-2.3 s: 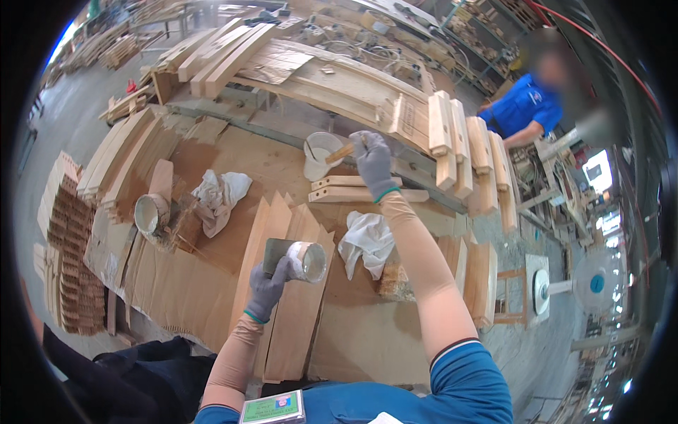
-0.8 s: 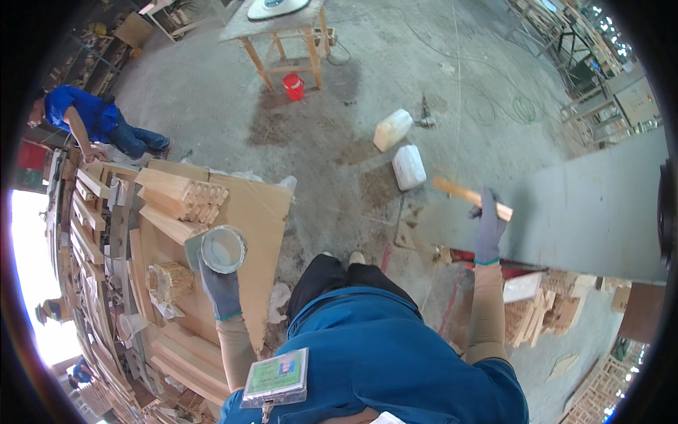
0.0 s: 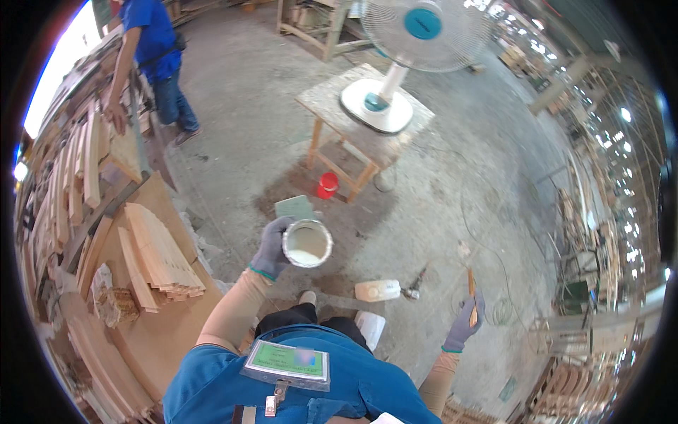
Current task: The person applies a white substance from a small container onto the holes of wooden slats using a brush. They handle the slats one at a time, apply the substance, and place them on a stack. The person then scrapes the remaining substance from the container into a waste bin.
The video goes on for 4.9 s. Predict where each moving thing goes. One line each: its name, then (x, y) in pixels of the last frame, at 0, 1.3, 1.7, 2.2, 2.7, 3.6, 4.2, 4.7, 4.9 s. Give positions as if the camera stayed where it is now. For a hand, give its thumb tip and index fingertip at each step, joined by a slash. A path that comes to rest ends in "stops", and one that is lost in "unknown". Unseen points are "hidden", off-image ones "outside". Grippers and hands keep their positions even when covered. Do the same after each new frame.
small white putty cup: (307, 243) (215, 59) (216, 22) (227, 11) outside outside outside outside outside
flat wooden stick: (471, 296) (241, 51) (241, 22) outside outside outside outside outside outside
gray-green square scraper: (295, 210) (210, 44) (204, 17) (223, 4) outside outside outside outside outside
left hand: (290, 222)/(303, 219) (202, 38)/(216, 44) (201, 13)/(203, 15) (221, 1)/(226, 4) outside outside outside outside outside
right hand: (471, 298)/(473, 292) (241, 56)/(232, 50) (235, 24)/(233, 22) outside outside outside outside outside outside

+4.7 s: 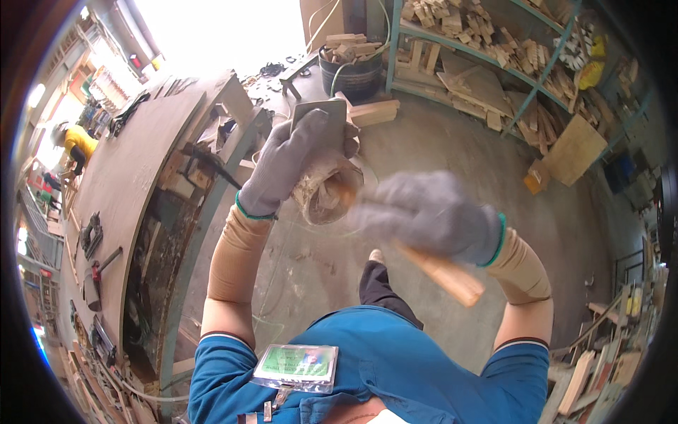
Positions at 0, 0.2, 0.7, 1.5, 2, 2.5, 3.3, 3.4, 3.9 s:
small white putty cup: (327, 188) (332, 105) (303, 32) outside outside outside (234, 9) (234, 10) (248, 5)
flat wooden stick: (406, 243) (384, 132) (332, 33) outside outside outside (246, 5) (247, 3) (258, 0)
gray-green square scraper: (321, 124) (324, 63) (294, 12) outside outside outside (227, 6) (227, 8) (241, 4)
left hand: (318, 114)/(343, 118) (319, 53)/(335, 61) (292, 7)/(303, 12) outside outside outside (226, 4)/(231, 6) (225, 6)/(231, 8) (239, 2)/(243, 3)
right hand: (384, 230)/(361, 219) (376, 126)/(365, 119) (330, 35)/(321, 31) (291, 4)/outside outside outside (243, 7)/(243, 6) (244, 6)/(243, 4) (257, 2)/outside

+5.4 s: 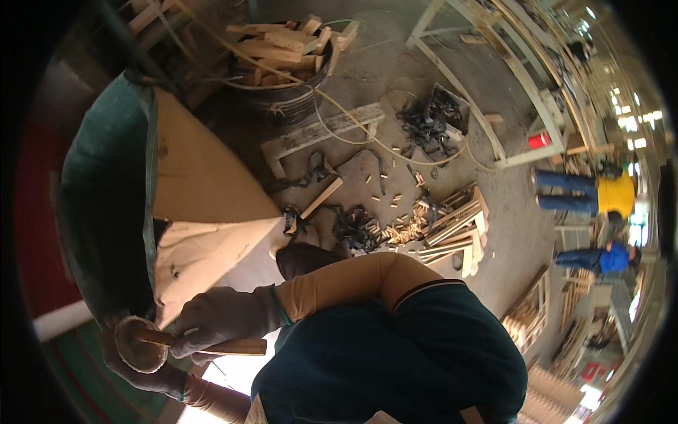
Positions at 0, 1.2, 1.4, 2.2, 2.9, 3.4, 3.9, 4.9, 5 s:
small white putty cup: (140, 343) (83, 263) (85, 257) (68, 269) (68, 279) (61, 283) (55, 290) (48, 305) (49, 301)
flat wooden stick: (201, 342) (125, 317) (125, 315) (92, 308) (106, 315) (88, 307) (84, 317) (65, 330) (88, 344)
left hand: (127, 341)/(105, 334) (88, 262)/(77, 244) (88, 258)/(76, 238) (40, 268)/(39, 242) (39, 282)/(43, 245) unknown
right hand: (202, 359)/(178, 354) (123, 332)/(115, 318) (124, 330)/(115, 316) (95, 317)/(79, 300) (120, 324)/(99, 323) (94, 317)/(80, 311) (82, 311)/(74, 314) (74, 347)/(63, 341) (87, 350)/(80, 341)

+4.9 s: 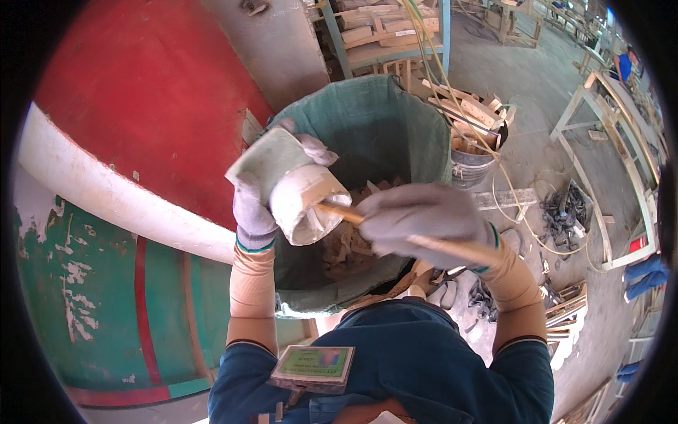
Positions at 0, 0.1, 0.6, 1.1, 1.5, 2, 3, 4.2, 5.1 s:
small white putty cup: (309, 204) (314, 201) (312, 198) (323, 198) (321, 186) (273, 229) (281, 262) (287, 265) (292, 266)
flat wooden stick: (407, 233) (381, 271) (384, 248) (413, 225) (382, 222) (382, 193) hidden hidden (362, 217)
gray-green square scraper: (268, 161) (280, 163) (301, 138) (292, 142) (286, 145) (242, 214) (258, 261) (263, 260) (265, 258)
left hand: (236, 185)/(296, 124) (246, 184)/(301, 128) (283, 127)/(328, 142) (259, 152)/(316, 112) (268, 150)/(301, 130) (245, 214)/(241, 200) (259, 262)/(253, 248) (264, 261)/(260, 246) (266, 260)/(266, 247)
right hand: (378, 261)/(369, 246) (363, 279)/(358, 264) (392, 246)/(381, 229) (406, 238)/(403, 226) (401, 219)/(387, 212) (392, 180)/(383, 180) (357, 247)/(355, 244) (408, 296)/(412, 295) (379, 216)/(384, 215)

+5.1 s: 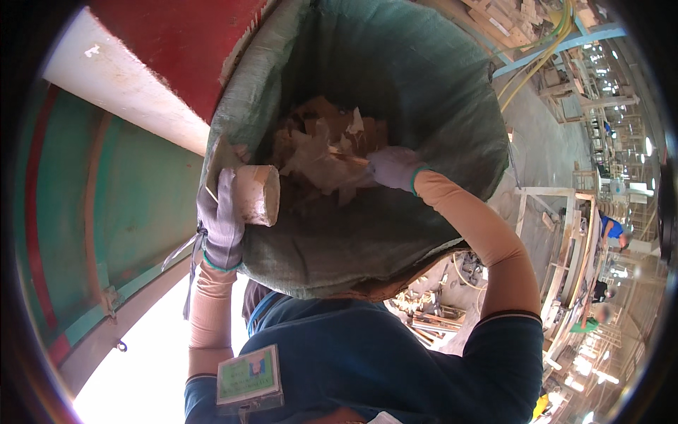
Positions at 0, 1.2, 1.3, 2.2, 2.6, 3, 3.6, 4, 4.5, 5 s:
small white putty cup: (255, 195) (267, 181) (273, 179) (310, 199) (299, 167) (233, 156) (251, 203) (266, 212) (267, 215) (314, 188)
flat wooden stick: (353, 159) (345, 195) (344, 209) (358, 248) (342, 263) (397, 203) hidden hidden hidden (492, 231)
gray-green square scraper: (221, 165) (223, 147) (221, 152) (240, 151) (230, 130) (184, 113) (199, 177) (216, 189) (224, 187) (260, 168)
left hand: (224, 171)/(227, 146) (192, 141)/(237, 116) (189, 151)/(226, 117) (226, 170)/(260, 75) (224, 132)/(233, 65) (160, 124)/(206, 92) (194, 183)/(205, 168) (212, 199)/(222, 182) (217, 194)/(233, 176) (267, 195)/(288, 173)
right hand: (374, 171)/(377, 172) (412, 244)/(402, 214) (402, 258)/(396, 233) (400, 283)/(383, 252) (385, 295)/(348, 272) (429, 259)/(407, 251) (380, 153)/(380, 154) (364, 205)/(367, 204) (390, 248)/(388, 247) (487, 292)/(493, 263)

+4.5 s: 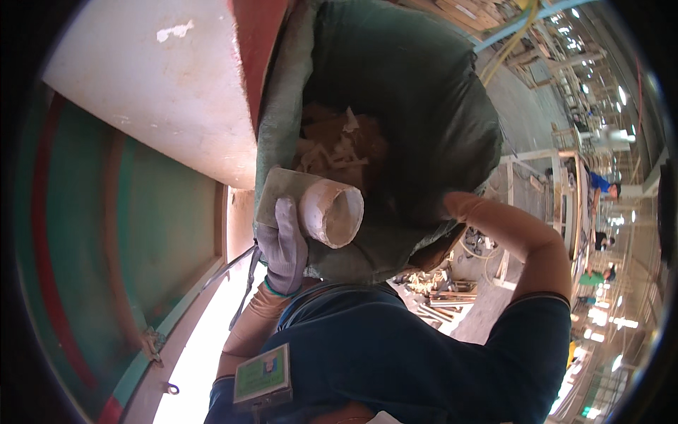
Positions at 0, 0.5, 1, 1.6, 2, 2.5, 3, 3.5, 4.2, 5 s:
small white putty cup: (332, 213) (372, 181) (482, 270) (486, 313) (494, 288) (507, 240) (514, 233) (540, 200) (543, 177) (531, 130)
flat wooden stick: hidden (508, 192) (486, 314) (480, 341) (492, 314) (516, 267) (530, 250) (530, 277) (531, 267) (557, 199)
gray-green square scraper: (283, 194) (323, 170) (468, 252) (489, 299) (498, 272) (521, 238) (536, 211) (546, 190) (539, 184) hidden
left hand: (281, 201)/(287, 183) (333, 194)/(346, 172) (463, 268)/(473, 251) (485, 307)/(484, 303) (496, 276)/(495, 273) (505, 232)/(504, 232) (511, 225)/(511, 230) (542, 196)/(539, 195) (541, 181)/(539, 180) (531, 135)/(530, 135)
right hand: (417, 228)/(414, 228) (515, 240)/(513, 218) (481, 342)/(477, 331) (469, 360)/(481, 353) (488, 330)/(491, 320) (514, 285)/(512, 292) (529, 267)/(527, 265) (527, 280)/(525, 278) (528, 270)/(527, 270) (556, 202)/(553, 204)

